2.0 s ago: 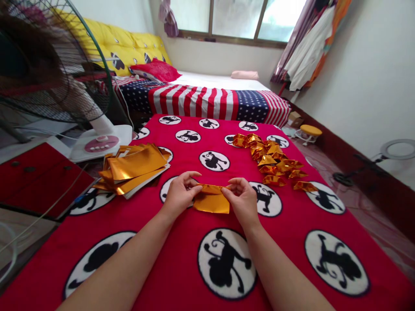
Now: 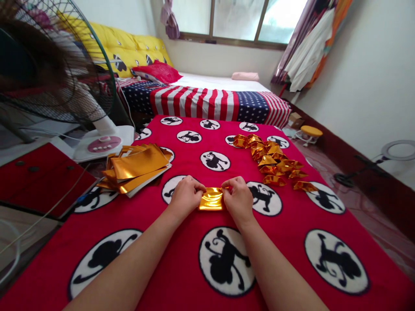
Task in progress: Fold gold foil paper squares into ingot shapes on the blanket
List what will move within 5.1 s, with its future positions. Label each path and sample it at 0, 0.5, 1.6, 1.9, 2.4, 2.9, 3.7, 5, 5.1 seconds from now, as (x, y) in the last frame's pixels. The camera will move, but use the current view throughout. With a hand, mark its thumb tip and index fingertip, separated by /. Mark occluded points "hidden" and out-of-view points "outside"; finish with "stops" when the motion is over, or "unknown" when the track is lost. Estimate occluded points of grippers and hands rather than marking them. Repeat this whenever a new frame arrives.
left hand: (200, 191)/(206, 191) (211, 189)/(205, 192) (207, 189)/(204, 191) (208, 189)/(204, 190) (209, 190)/(205, 191) (211, 187)/(206, 190) (205, 189)/(205, 191) (236, 206)/(226, 183) (233, 205)/(222, 183)
right hand: (226, 188)/(222, 188) (216, 188)/(223, 188) (229, 191)/(223, 187) (227, 190)/(220, 191) (219, 192)/(219, 193) (227, 194)/(218, 191) (201, 204)/(201, 186) (211, 217)/(211, 192) (212, 215)/(212, 191)

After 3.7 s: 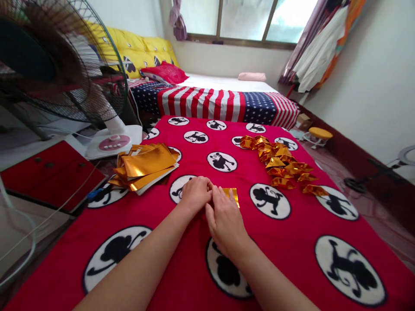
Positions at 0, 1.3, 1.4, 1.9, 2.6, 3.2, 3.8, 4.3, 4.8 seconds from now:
gold foil paper sheet: (224, 196) (219, 196) (220, 196) (219, 198) (218, 198) (220, 196) (216, 191) (234, 176) (218, 178)
left hand: (211, 190)/(211, 191) (244, 208)/(233, 184) (240, 207)/(229, 184) (227, 208)/(219, 184) (226, 209)/(219, 185) (214, 178)/(214, 172) (204, 184)/(211, 175) (203, 171)/(205, 164) (218, 185)/(216, 186)
right hand: (208, 204)/(208, 187) (217, 217)/(217, 192) (218, 216)/(219, 192) (223, 213)/(222, 192) (227, 209)/(220, 189) (241, 194)/(237, 186) (235, 200)/(230, 188) (241, 189)/(240, 192) (220, 198)/(220, 193)

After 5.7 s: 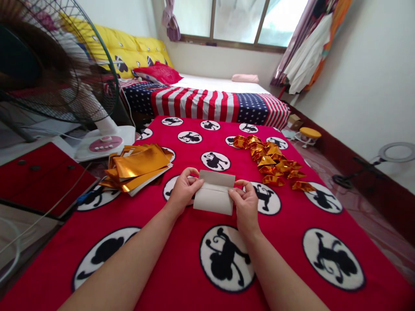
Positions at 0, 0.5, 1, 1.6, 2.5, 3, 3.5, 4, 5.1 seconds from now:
left hand: (207, 179)/(200, 175) (205, 183)/(206, 183) (202, 179)/(203, 172) (198, 182)/(206, 180) (201, 196)/(213, 193) (200, 192)/(209, 191) (202, 194)/(207, 190) unknown
right hand: (229, 188)/(236, 185) (233, 187)/(236, 188) (229, 193)/(223, 182) (224, 194)/(213, 192) (230, 200)/(218, 194) (224, 200)/(214, 200) (222, 199)/(216, 199) (225, 192)/(221, 195) (222, 190)/(225, 198)

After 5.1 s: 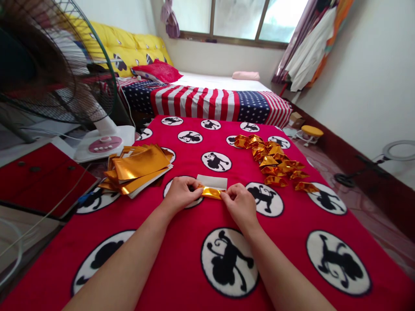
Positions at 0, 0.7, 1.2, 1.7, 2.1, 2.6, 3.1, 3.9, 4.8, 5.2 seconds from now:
left hand: (202, 189)/(199, 193) (202, 193)/(201, 193) (200, 197)/(202, 196) (200, 191)/(198, 192) (201, 185)/(199, 189) (200, 187)/(198, 190) (201, 187)/(199, 189) (200, 186)/(198, 188) (200, 186)/(197, 188) (200, 186)/(196, 181)
right hand: (224, 192)/(227, 200) (223, 194)/(227, 201) (224, 198)/(228, 204) (225, 194)/(226, 199) (225, 191)/(227, 197) (226, 192)/(225, 194) (226, 194)/(220, 195) (226, 195)/(221, 197) (226, 197)/(221, 199) (224, 193)/(227, 189)

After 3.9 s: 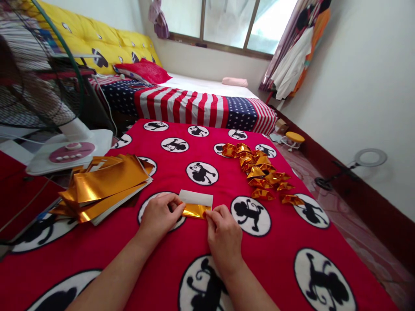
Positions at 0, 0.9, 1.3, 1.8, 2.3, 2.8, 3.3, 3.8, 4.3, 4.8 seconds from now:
left hand: (183, 204)/(180, 206) (183, 203)/(179, 206) (183, 204)/(178, 198) (183, 205)/(180, 199) (186, 204)/(181, 194) (187, 203)/(181, 192) (194, 208)/(185, 189) (198, 213)/(189, 188) (192, 205)/(192, 186) (201, 213)/(196, 218)
right hand: (211, 214)/(205, 216) (211, 216)/(205, 218) (209, 211)/(213, 206) (208, 211)/(213, 204) (208, 207)/(211, 200) (208, 205)/(207, 208) (204, 206)/(204, 210) (197, 212)/(197, 207) (202, 211)/(201, 205) (205, 209)/(205, 204)

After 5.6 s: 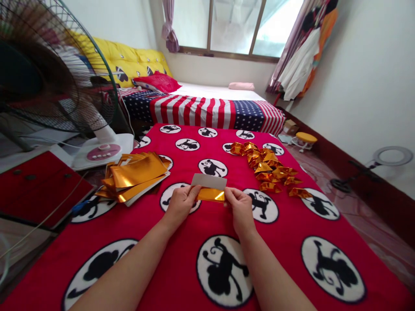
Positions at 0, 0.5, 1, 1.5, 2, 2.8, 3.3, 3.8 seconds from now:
gold foil paper sheet: (209, 187) (213, 185) (209, 183) (211, 187) (209, 187) (206, 186) (206, 188) (205, 195)
left hand: (200, 186)/(195, 201) (203, 187)/(201, 204) (199, 185)/(196, 202) (203, 188)/(198, 204) (196, 183)/(195, 197) (195, 182)/(196, 186) (193, 183)/(195, 186) (192, 191)/(191, 190)
right hand: (226, 187)/(222, 193) (204, 194)/(203, 206) (228, 187)/(225, 202) (221, 188)/(221, 194) (222, 190)/(223, 198) (219, 190)/(219, 201) (217, 192)/(219, 203) (218, 200)/(217, 198)

